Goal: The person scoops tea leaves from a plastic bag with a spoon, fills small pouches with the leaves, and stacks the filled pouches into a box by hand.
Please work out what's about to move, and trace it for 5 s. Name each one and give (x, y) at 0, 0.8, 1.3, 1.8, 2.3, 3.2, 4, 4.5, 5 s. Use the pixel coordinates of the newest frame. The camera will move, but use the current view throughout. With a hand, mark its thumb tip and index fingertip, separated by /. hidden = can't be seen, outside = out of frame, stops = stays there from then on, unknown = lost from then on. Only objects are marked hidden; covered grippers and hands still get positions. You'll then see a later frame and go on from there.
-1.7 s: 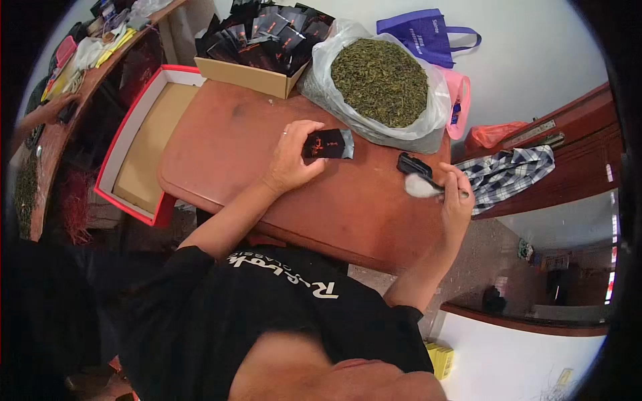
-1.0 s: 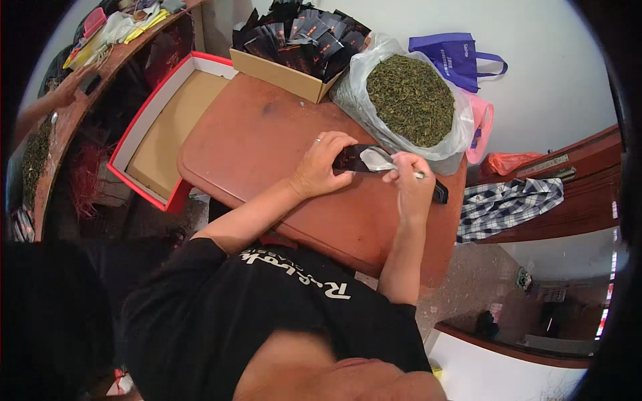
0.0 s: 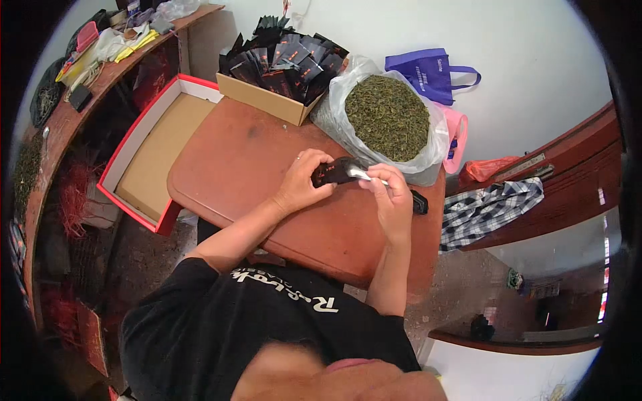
metal spoon: (363, 175) (391, 176) (403, 160) (391, 153) (402, 155) hidden hidden (366, 166) (401, 150)
small black pouch: (335, 171) (333, 171) (340, 152) (338, 151) (340, 153) (343, 160) (344, 167) (345, 164) (338, 162)
left hand: (331, 185)/(330, 163) (329, 183)/(327, 159) (340, 165)/(334, 144) (337, 165)/(331, 144) (336, 166)/(332, 145) (337, 174)/(337, 148) (339, 181)/(339, 152) (339, 179)/(337, 152) (336, 174)/(334, 149)
right hand: (372, 178)/(370, 174) (412, 172)/(407, 172) (417, 148)/(413, 155) (412, 151)/(406, 150) (428, 156)/(421, 153) (367, 160)/(364, 159) (374, 166)/(367, 164) (382, 166)/(376, 161) (424, 151)/(420, 149)

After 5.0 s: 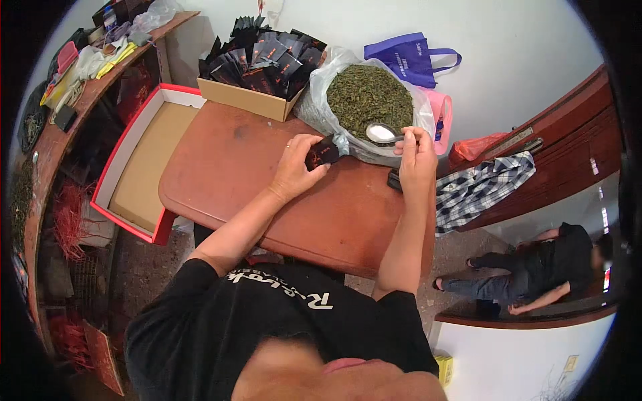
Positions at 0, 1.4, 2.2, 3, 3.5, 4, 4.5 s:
metal spoon: (386, 134) (375, 136) (381, 144) (370, 147) (418, 122) (388, 136) (377, 144)
right hand: (409, 133)/(405, 132) (394, 130)/(387, 134) (408, 141)/(399, 143) (383, 152)/(387, 150) (447, 130)/(439, 130) (398, 130)/(399, 131) (398, 134)/(395, 134)

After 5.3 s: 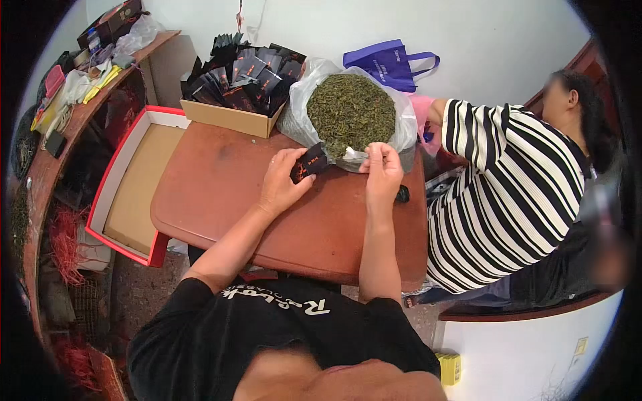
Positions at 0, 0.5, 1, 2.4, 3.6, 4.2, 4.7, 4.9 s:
metal spoon: (353, 154) (351, 147) (349, 140) (275, 178) (366, 135) (358, 131) (332, 134) (331, 138)
small black pouch: (310, 162) (311, 163) (285, 154) (156, 112) (165, 122) (189, 127) (187, 131) (185, 130)
left hand: (310, 177)/(304, 151) (311, 179)/(308, 152) (289, 170)/(279, 145) (164, 122)/(154, 113) (170, 129)/(162, 125) (198, 127)/(190, 125) (198, 133)/(191, 126) (195, 135)/(188, 127)
right hand: (376, 146)/(372, 146) (331, 165)/(331, 158) (372, 145)/(371, 137) (297, 163)/(292, 158) (385, 132)/(383, 123) (377, 137)/(372, 127) (366, 138)/(362, 131) (362, 139)/(359, 134)

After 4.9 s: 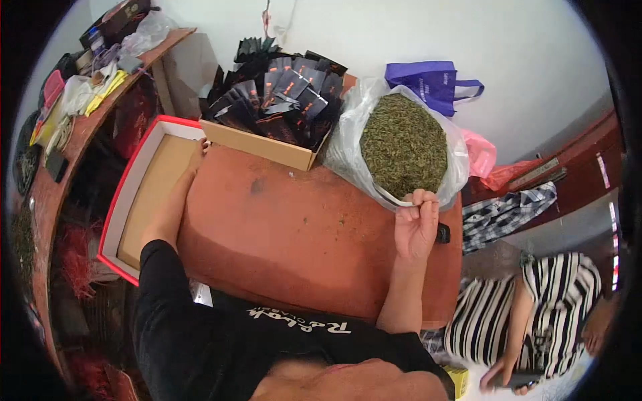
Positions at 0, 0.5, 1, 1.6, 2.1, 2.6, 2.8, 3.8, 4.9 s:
metal spoon: (393, 198) (364, 211) (321, 227) (318, 224) (311, 229) (308, 228) (309, 226) (309, 226) (418, 227)
small bunch of flat black pouches: hidden hidden hidden hidden (272, 50) (277, 54) (279, 51) (282, 40) (340, 218)
left hand: (217, 151)/(208, 140) (207, 166)/(202, 152) (240, 141)/(229, 126) (259, 66)/(259, 24) (263, 69)/(267, 38) (266, 56)/(270, 47) (266, 54)/(268, 47) (273, 36)/(274, 30) (315, 214)/(313, 198)
right hand: (429, 205)/(427, 198) (392, 206)/(391, 196) (344, 212)/(337, 202) (339, 208)/(333, 198) (334, 212)/(326, 203) (331, 211)/(323, 204) (330, 211)/(323, 203) (329, 210)/(321, 203) (450, 222)/(449, 207)

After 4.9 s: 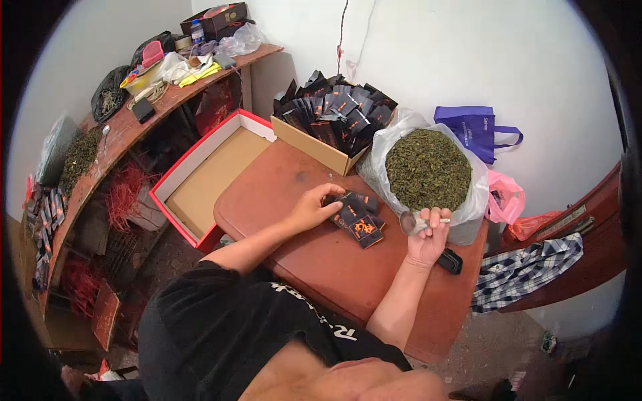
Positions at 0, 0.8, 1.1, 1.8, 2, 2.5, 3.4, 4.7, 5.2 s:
metal spoon: (413, 224) (406, 213) (403, 214) (394, 209) (394, 208) (403, 208) (425, 225) (393, 209) (412, 211)
small bunch of flat black pouches: (358, 216) (386, 233) stops
larger bunch of flat black pouches: hidden hidden (344, 109) (346, 120) (349, 114) (345, 162) (340, 213) (330, 213) (330, 213)
small black pouch: hidden hidden hidden hidden hidden hidden hidden (349, 210) (398, 200)
left hand: (338, 205)/(340, 193) (325, 153)/(325, 126) (329, 135)/(341, 106) (335, 137)/(337, 124) (339, 123)/(340, 111) (339, 146)/(337, 137) (327, 187)/(323, 176) (350, 224)/(355, 195) (384, 211)/(391, 180)
right hand: (444, 226)/(445, 211) (434, 216)/(435, 200) (432, 215)/(433, 199) (423, 210)/(424, 195) (424, 210)/(424, 195) (434, 214)/(435, 198) (450, 228)/(458, 214) (426, 217)/(431, 195) (426, 217)/(429, 204)

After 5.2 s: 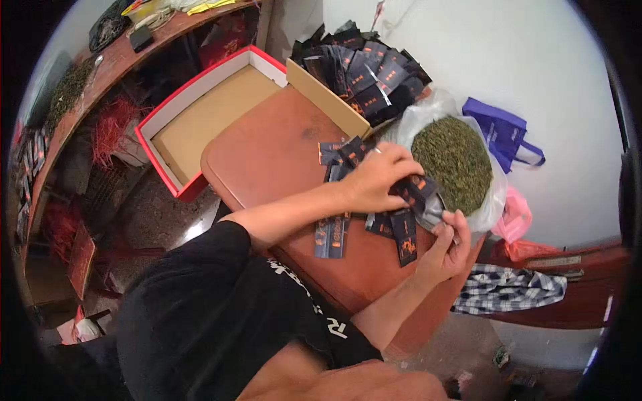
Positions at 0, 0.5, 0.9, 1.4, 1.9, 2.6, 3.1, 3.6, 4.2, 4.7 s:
metal spoon: (434, 214) (436, 216) (433, 211) (438, 208) (433, 202) (450, 216) (456, 202) (444, 200) (460, 197) (431, 198)
small black pouch: (420, 195) (415, 200) (410, 198) (403, 191) (401, 187) (402, 176) stops
left hand: (401, 202)/(420, 171) (391, 202)/(412, 177) (393, 206)/(413, 181) (394, 203)/(409, 177) (395, 199)/(406, 173) (393, 188)/(398, 164) stops
right hand: (447, 225)/(455, 213) (457, 218)/(453, 213) (458, 220)/(449, 215) (467, 220)/(460, 213) (469, 215)/(459, 209) (473, 209)/(470, 212) (478, 216)/(474, 213) (473, 210)/(466, 206) (478, 206)/(476, 209) (460, 198)/(453, 198)

